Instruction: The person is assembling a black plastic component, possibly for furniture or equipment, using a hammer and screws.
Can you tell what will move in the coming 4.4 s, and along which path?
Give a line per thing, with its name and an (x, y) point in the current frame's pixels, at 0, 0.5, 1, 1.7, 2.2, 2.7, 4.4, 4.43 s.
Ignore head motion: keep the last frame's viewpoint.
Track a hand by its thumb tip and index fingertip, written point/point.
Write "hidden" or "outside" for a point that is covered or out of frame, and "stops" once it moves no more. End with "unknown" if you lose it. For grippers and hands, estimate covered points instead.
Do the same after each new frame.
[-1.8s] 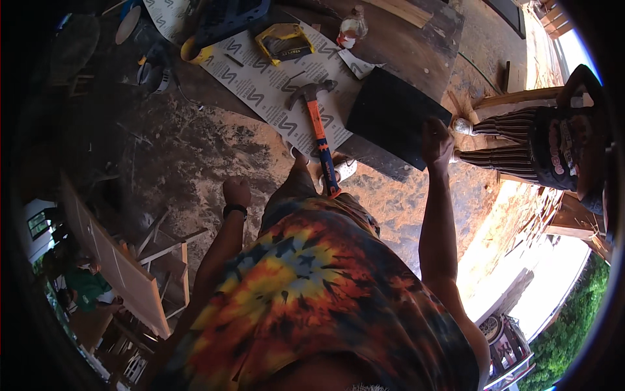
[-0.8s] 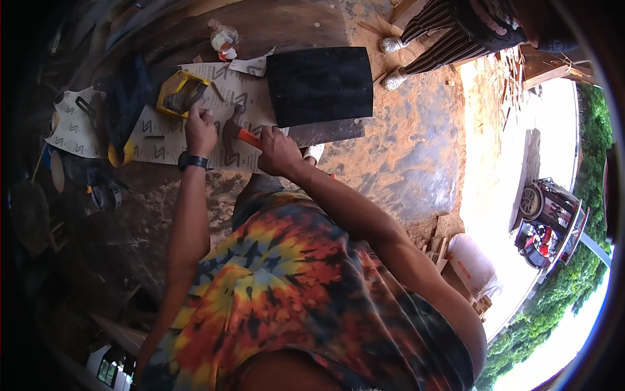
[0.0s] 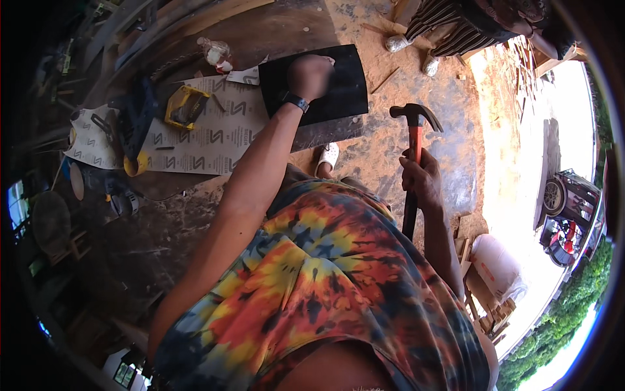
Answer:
claw hammer with orange and blue handle: (414, 161) (404, 138) (392, 121) (374, 104) (386, 110) (395, 117) (385, 99) (384, 94)
left hand: (332, 63)/(331, 62) (332, 64)/(331, 62) (333, 64)/(332, 63) (332, 67)/(331, 64) (335, 68)/(335, 67) (332, 69)/(334, 70) (330, 49)/(331, 48) (330, 49)/(332, 49)
right hand: (403, 157)/(403, 156) (394, 130)/(392, 133) (378, 113)/(380, 101) (366, 95)/(356, 65) (377, 102)/(375, 70) (390, 115)/(393, 85) (381, 103)/(383, 72) (380, 99)/(380, 67)

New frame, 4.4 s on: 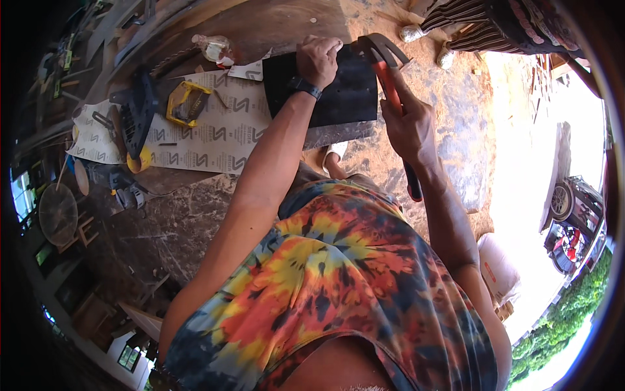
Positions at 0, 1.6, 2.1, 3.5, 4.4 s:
claw hammer with orange and blue handle: (394, 105) (405, 138) (399, 141) (336, 85) (361, 92)
left hand: (339, 44)/(340, 43) (329, 40)/(327, 40) (282, 53)/(283, 52) (290, 57)/(292, 51) (289, 55)/(291, 53)
right hand: (390, 104)/(392, 70) (401, 133)/(407, 103) (395, 137)/(398, 108) (327, 76)/(307, 43) (357, 90)/(347, 55)

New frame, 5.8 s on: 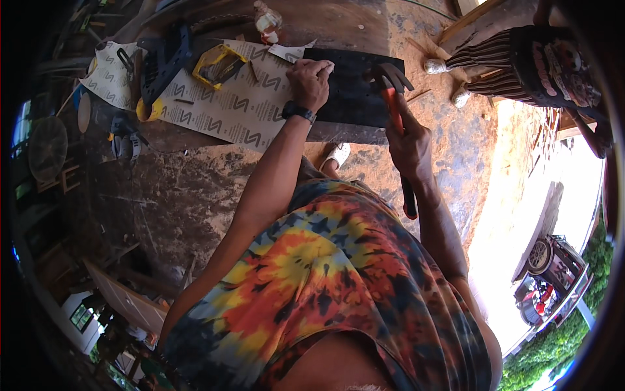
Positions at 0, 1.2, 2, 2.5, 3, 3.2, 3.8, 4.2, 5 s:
claw hammer with orange and blue handle: (398, 127) (385, 119) (373, 109) (374, 105) (405, 154) (400, 162) (314, 151) (307, 142) (298, 135)
thin brown pointed rod: (254, 71) (254, 71) (254, 71) (254, 71) (254, 71) (254, 71) (254, 71) (254, 71) (268, 74)
left hand: (331, 66)/(330, 63) (331, 67)/(334, 66) (330, 72)/(336, 67) (330, 72)/(335, 69) (332, 75)/(338, 73) (331, 72)/(336, 70) (340, 70)/(341, 73) (311, 73)/(310, 72) (235, 107)/(232, 99)
right hand: (393, 124)/(399, 94) (376, 115)/(379, 81) (369, 105)/(363, 70) (370, 104)/(360, 73) (401, 154)/(404, 121) (395, 166)/(399, 133) (312, 156)/(294, 137) (290, 136)/(281, 123) (285, 77)/(287, 74)

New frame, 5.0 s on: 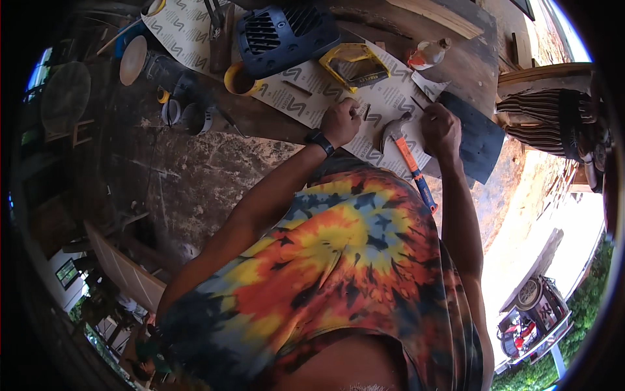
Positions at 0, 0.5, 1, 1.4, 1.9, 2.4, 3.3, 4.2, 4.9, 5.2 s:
thin brown pointed rod: (420, 106) (482, 139) (471, 145) (471, 144) (467, 145) (486, 159) (480, 222) (400, 205) (237, 237) (217, 213)
short dark metal bit: (297, 88) (297, 88) (301, 89) (317, 97) (339, 99) (457, 139) (474, 140) (301, 223) (223, 235) (202, 225)
left hand: (356, 115)/(355, 105) (311, 99)/(311, 92) (291, 93)/(297, 86) (306, 104)/(316, 93) (334, 104)/(338, 95) (456, 133)/(457, 128) (472, 140)/(474, 137) (308, 220)/(305, 220) (230, 230)/(229, 230) (208, 223)/(207, 223)
right hand: (430, 114)/(430, 110) (485, 141)/(484, 137) (474, 146)/(472, 141) (472, 146)/(472, 140) (470, 145)/(469, 140) (489, 162)/(489, 158) (479, 227)/(481, 224) (401, 198)/(403, 195) (248, 233)/(246, 229) (227, 227)/(222, 219)

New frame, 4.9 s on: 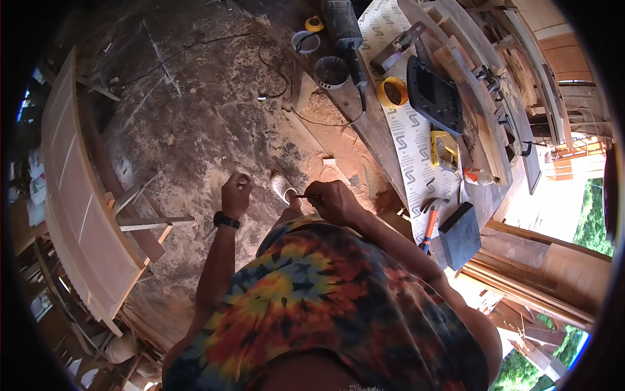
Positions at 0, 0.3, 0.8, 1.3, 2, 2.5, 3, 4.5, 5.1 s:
thin brown pointed rod: (306, 196) (307, 162) (310, 106) hidden hidden hidden hidden hidden (471, 241)
short dark metal bit: (244, 182) (225, 154) (232, 156) (258, 99) (293, 70) (274, 50) hidden hidden hidden
left hand: (254, 183)/(250, 182) (231, 157)/(228, 155) (233, 151)/(230, 148) (255, 89)/(259, 81) (297, 63)/(300, 73) (270, 44)/(280, 50) (263, 19)/(276, 19) (295, 121)/(310, 125) (336, 117)/(348, 124)
right hand: (311, 201)/(310, 196) (306, 179)/(304, 168) (320, 115)/(311, 107) (337, 81)/(331, 76) (331, 77)/(334, 81) (337, 73)/(342, 78) (389, 116)/(392, 119) (484, 216)/(484, 215) (470, 240)/(471, 240)

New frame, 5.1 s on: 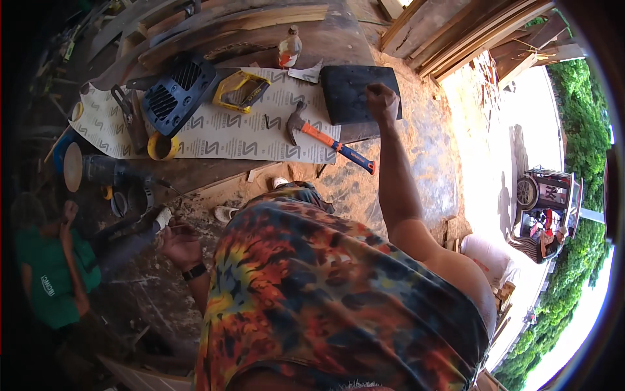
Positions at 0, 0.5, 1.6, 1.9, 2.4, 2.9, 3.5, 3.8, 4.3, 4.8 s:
thin brown pointed rod: (369, 88) (361, 96) hidden hidden hidden hidden (143, 184) (159, 185) (219, 173) hidden
short dark metal bit: hidden hidden hidden hidden hidden (165, 204) (159, 196) (155, 192) (162, 169) hidden
left hand: (164, 228)/(171, 218) (173, 228)/(179, 218) (174, 233)/(179, 223) (174, 231)/(180, 221) (175, 225)/(182, 215) (152, 205)/(159, 198) (138, 213)/(147, 206) (145, 191)/(157, 187) (161, 161)/(168, 162) (192, 182)/(193, 173)
right hand: (367, 89)/(370, 86) (361, 95)/(365, 95) (361, 64)/(363, 64) (361, 66)/(362, 65) (363, 66)/(370, 58) (325, 63)/(328, 64) (144, 188)/(144, 175) (166, 192)/(163, 181) (227, 179)/(228, 174) (215, 177)/(214, 176)

